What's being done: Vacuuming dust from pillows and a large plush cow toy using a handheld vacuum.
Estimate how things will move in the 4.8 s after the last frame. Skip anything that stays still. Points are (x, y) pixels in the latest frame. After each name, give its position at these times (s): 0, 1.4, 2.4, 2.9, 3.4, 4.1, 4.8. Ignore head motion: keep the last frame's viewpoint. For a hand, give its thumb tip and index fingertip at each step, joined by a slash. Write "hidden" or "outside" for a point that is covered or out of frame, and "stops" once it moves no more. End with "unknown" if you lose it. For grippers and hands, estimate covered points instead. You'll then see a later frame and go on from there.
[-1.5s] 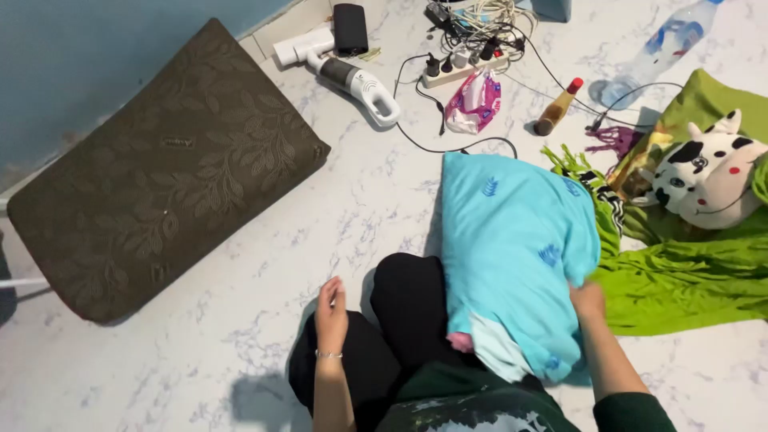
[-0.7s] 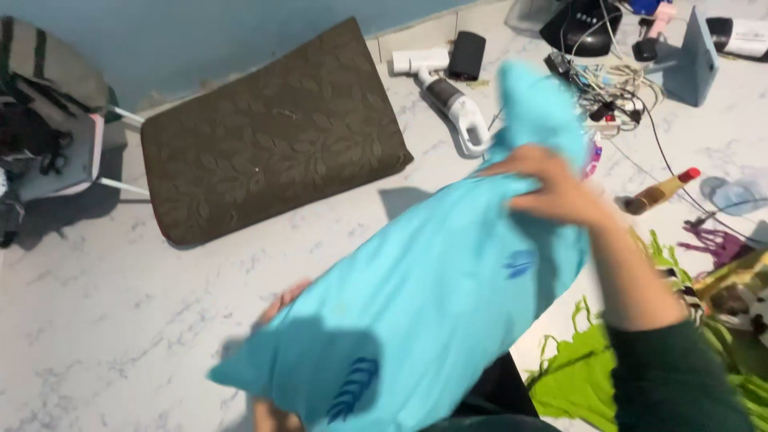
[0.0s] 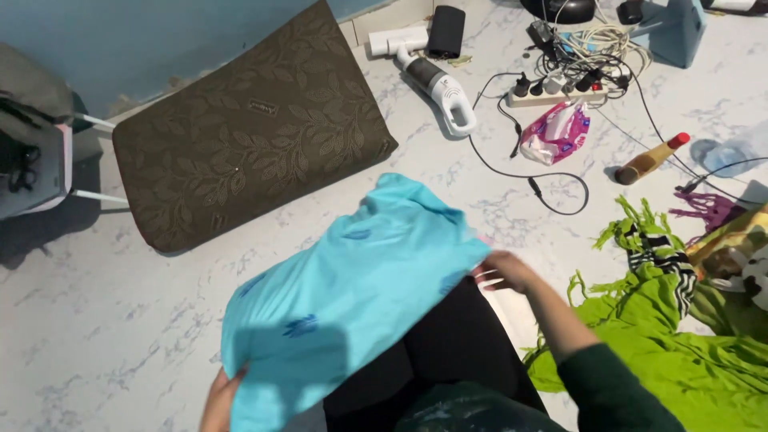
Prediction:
turquoise leaf-print pillow: (342, 294) (328, 293) (386, 288) (384, 276) (373, 271) (391, 280) (351, 207)
left hand: (245, 366)/(248, 348) (408, 328)/(422, 311) (243, 379)/(233, 381) (370, 303)/(351, 287) (517, 241)/(507, 236) (393, 266)/(384, 261) (252, 283)/(265, 277)
right hand: (479, 258)/(474, 264) (370, 273)/(367, 248) (449, 263)/(444, 245) (470, 332)/(465, 328) (466, 288)/(460, 287) (502, 277)/(487, 289) (468, 164)/(461, 143)

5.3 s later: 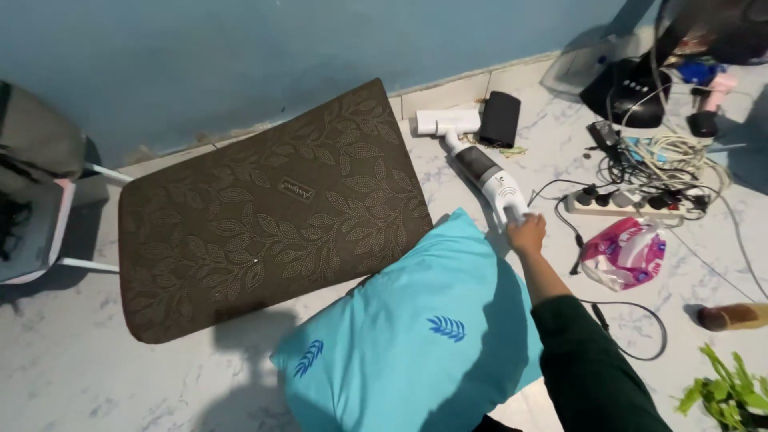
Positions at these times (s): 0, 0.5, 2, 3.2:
turquoise leaf-print pillow: (414, 361) (421, 347) outside (432, 372)
white handheld vacuum: (486, 172) (495, 179) outside outside
right hand: (509, 220)/(526, 211) (512, 235)/(513, 232) outside outside

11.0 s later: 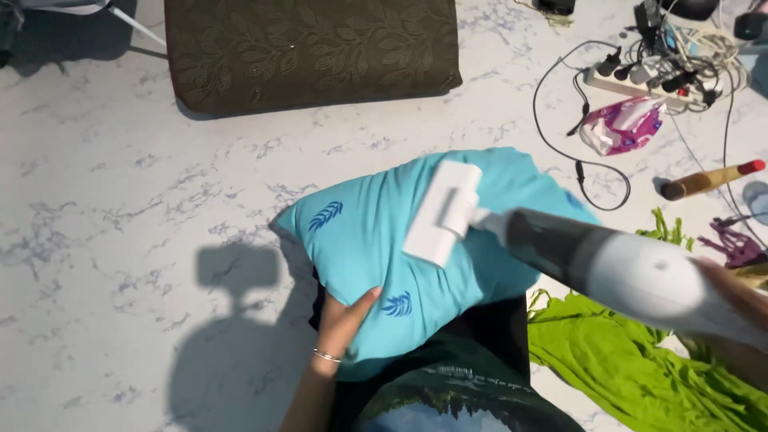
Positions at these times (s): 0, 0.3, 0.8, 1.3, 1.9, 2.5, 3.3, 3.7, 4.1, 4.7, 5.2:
turquoise leaf-print pillow: (414, 252) (412, 243) (441, 224) (532, 139) (529, 137) (549, 139) (537, 126) (506, 143) (515, 134) (511, 148) (512, 160)
white handheld vacuum: (582, 254) (479, 212) (579, 226) (655, 221) (579, 165) (600, 149) (522, 87) (536, 132) (493, 263) (534, 109) (575, 187)
left hand: (374, 290)/(355, 268) (410, 306)/(399, 286) (413, 233)/(428, 222) (526, 210)/(531, 206) (520, 237)/(513, 232) (488, 221)/(488, 225) (464, 203)/(459, 198) (445, 203)/(438, 200) (431, 198)/(428, 205) (428, 206)/(427, 204) (421, 213)/(421, 219)
right hand: (684, 311)/(694, 255) (529, 273)/(544, 217) (661, 303)/(681, 278) (698, 332)/(744, 292) (571, 234)/(604, 215) (615, 216)/(649, 182) (519, 133)/(536, 104) (540, 202)/(566, 182) (485, 352)/(508, 328) (521, 148)/(544, 127) (569, 263)/(597, 246)

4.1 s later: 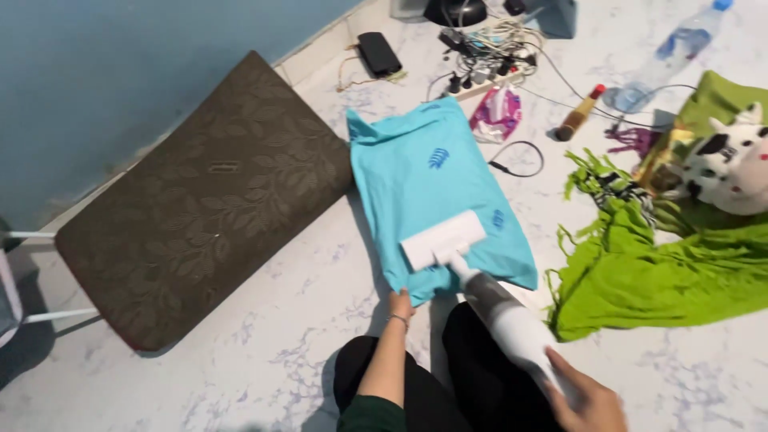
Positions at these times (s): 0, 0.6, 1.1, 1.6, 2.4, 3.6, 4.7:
turquoise leaf-print pillow: (434, 198) (441, 211) (448, 218) (454, 214) (432, 186) (443, 192) (439, 211)
white handheld vacuum: (498, 306) (433, 172) (508, 211) (497, 237) (587, 140) (512, 284) (490, 218)
left hand: (405, 280)/(406, 287) (408, 289)/(406, 288) (407, 299)/(410, 303) (415, 298)/(409, 302) (375, 151)/(383, 130) (441, 262)/(439, 269) (466, 256)/(469, 271)
right hand: (554, 388)/(553, 352) (446, 205)/(450, 179) (553, 269)/(559, 241) (529, 290)/(538, 266) (618, 217)/(639, 188) (555, 355)/(560, 325) (552, 273)/(550, 240)

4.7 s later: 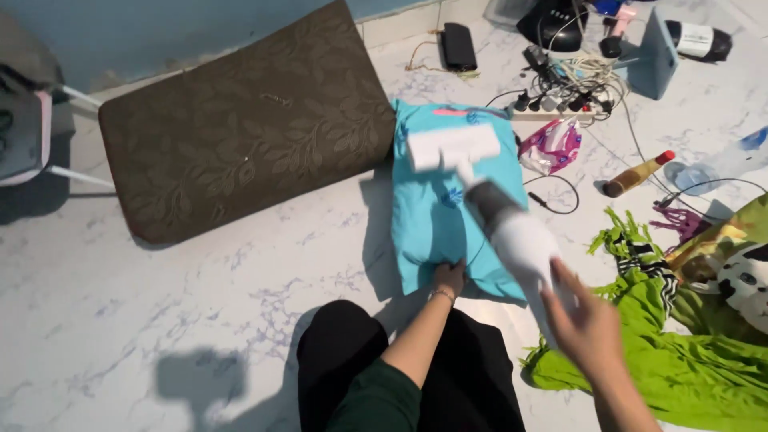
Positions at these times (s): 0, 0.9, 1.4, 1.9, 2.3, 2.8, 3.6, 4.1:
turquoise leaf-print pillow: (456, 202) (470, 210) (486, 235) (481, 222) (478, 221) (470, 226) stops
white handheld vacuum: (504, 222) (439, 199) (468, 166) (555, 328) (550, 305) (535, 193) (574, 293) (569, 346)
left hand: (467, 257)/(464, 272) (466, 281)/(458, 289) (493, 312)/(479, 326) (480, 300)/(472, 308) (479, 301)/(469, 310) (456, 299)/(448, 312) (415, 288)/(415, 307) (424, 245)/(417, 234)
right hand: (544, 295)/(554, 263) (453, 252)/(455, 221) (480, 203)/(489, 181) (585, 424)/(602, 396) (559, 381)/(579, 362) (529, 231)/(545, 213) (565, 362)/(584, 351) (544, 405)/(567, 399)

